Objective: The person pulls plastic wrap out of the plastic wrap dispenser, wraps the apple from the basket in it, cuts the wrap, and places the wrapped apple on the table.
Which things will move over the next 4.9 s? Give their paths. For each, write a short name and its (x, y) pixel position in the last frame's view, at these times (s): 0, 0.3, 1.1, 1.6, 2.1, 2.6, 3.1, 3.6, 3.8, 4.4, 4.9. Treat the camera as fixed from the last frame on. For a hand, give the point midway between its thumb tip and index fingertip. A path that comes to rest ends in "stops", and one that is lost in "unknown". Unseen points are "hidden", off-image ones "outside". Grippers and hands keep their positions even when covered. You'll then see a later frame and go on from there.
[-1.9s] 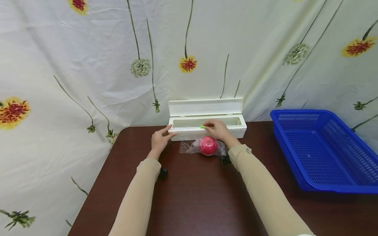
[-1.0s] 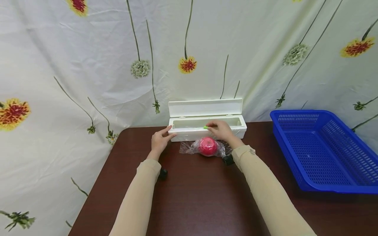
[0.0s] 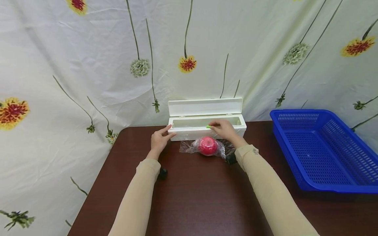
green slide cutter tab: (209, 127) (209, 127) (215, 127) (218, 126) (220, 126) (224, 126) (226, 126) (229, 126) (230, 126) (237, 125) (238, 125)
right hand: (202, 126) (203, 126) (209, 125) (212, 125) (214, 125) (218, 125) (220, 125) (223, 125) (225, 125) (231, 124) (232, 124)

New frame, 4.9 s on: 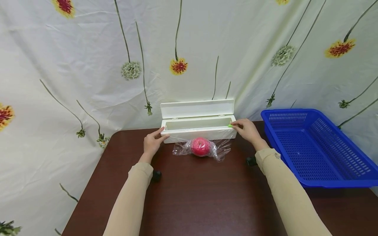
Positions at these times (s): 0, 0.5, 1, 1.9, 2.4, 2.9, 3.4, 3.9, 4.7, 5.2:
left hand: (159, 131) (159, 131) (159, 131) (159, 131) (158, 130) (154, 128) (170, 135) (188, 141) (190, 145) (189, 148)
right hand: (224, 125) (225, 125) (227, 125) (229, 125) (229, 125) (227, 125) (215, 130) (203, 140) (198, 145) (199, 148)

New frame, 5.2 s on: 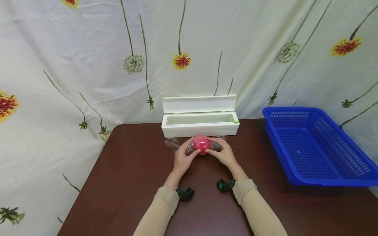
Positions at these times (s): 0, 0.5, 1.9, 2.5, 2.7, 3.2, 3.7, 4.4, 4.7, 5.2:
red apple in clear plastic wrap: (201, 144) (201, 148) (206, 145) (210, 142) (211, 142) (214, 140) (213, 141) (212, 143) stops
left hand: (190, 143) (188, 145) (190, 142) (191, 140) (187, 139) (180, 142) (182, 142) (176, 140) (175, 139) (168, 135)
right hand: (200, 144) (200, 146) (202, 145) (208, 141) (209, 141) (212, 139) (211, 140) stops

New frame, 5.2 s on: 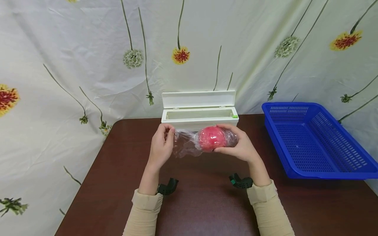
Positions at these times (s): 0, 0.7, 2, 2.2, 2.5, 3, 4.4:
red apple in clear plastic wrap: (212, 139) (220, 137) (208, 141) (206, 141) (205, 141) (202, 141) (190, 140)
left hand: (167, 129) (161, 128) (193, 132) (200, 135) (199, 133) (195, 132) (182, 129)
right hand: (209, 137) (218, 135) (204, 140) (201, 142) (201, 141) (198, 140) (207, 132)

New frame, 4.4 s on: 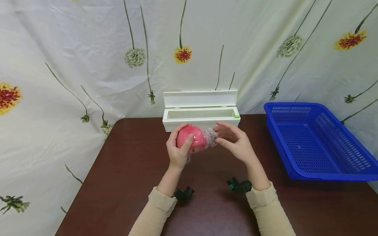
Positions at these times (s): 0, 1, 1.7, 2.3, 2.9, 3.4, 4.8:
red apple in clear plastic wrap: (191, 140) (192, 140) (192, 140) (193, 141) (201, 145) (205, 147) (201, 146)
left hand: (183, 129) (185, 130) (183, 131) (184, 131) (195, 136) (201, 139) (191, 135)
right hand: (209, 132) (214, 129) (227, 123) (228, 126) (218, 124) (202, 128) (200, 130)

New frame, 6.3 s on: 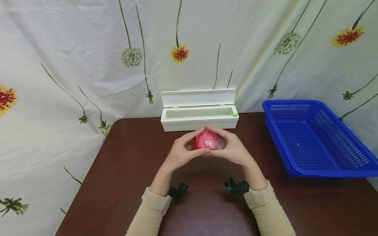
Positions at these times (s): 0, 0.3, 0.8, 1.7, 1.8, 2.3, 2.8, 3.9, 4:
red apple in clear plastic wrap: (207, 142) (208, 142) (211, 140) (212, 141) (212, 141) (215, 141) (214, 141) (211, 138) (210, 138)
right hand: (199, 139) (195, 139) (199, 133) (202, 130) (202, 129) (205, 126) stops

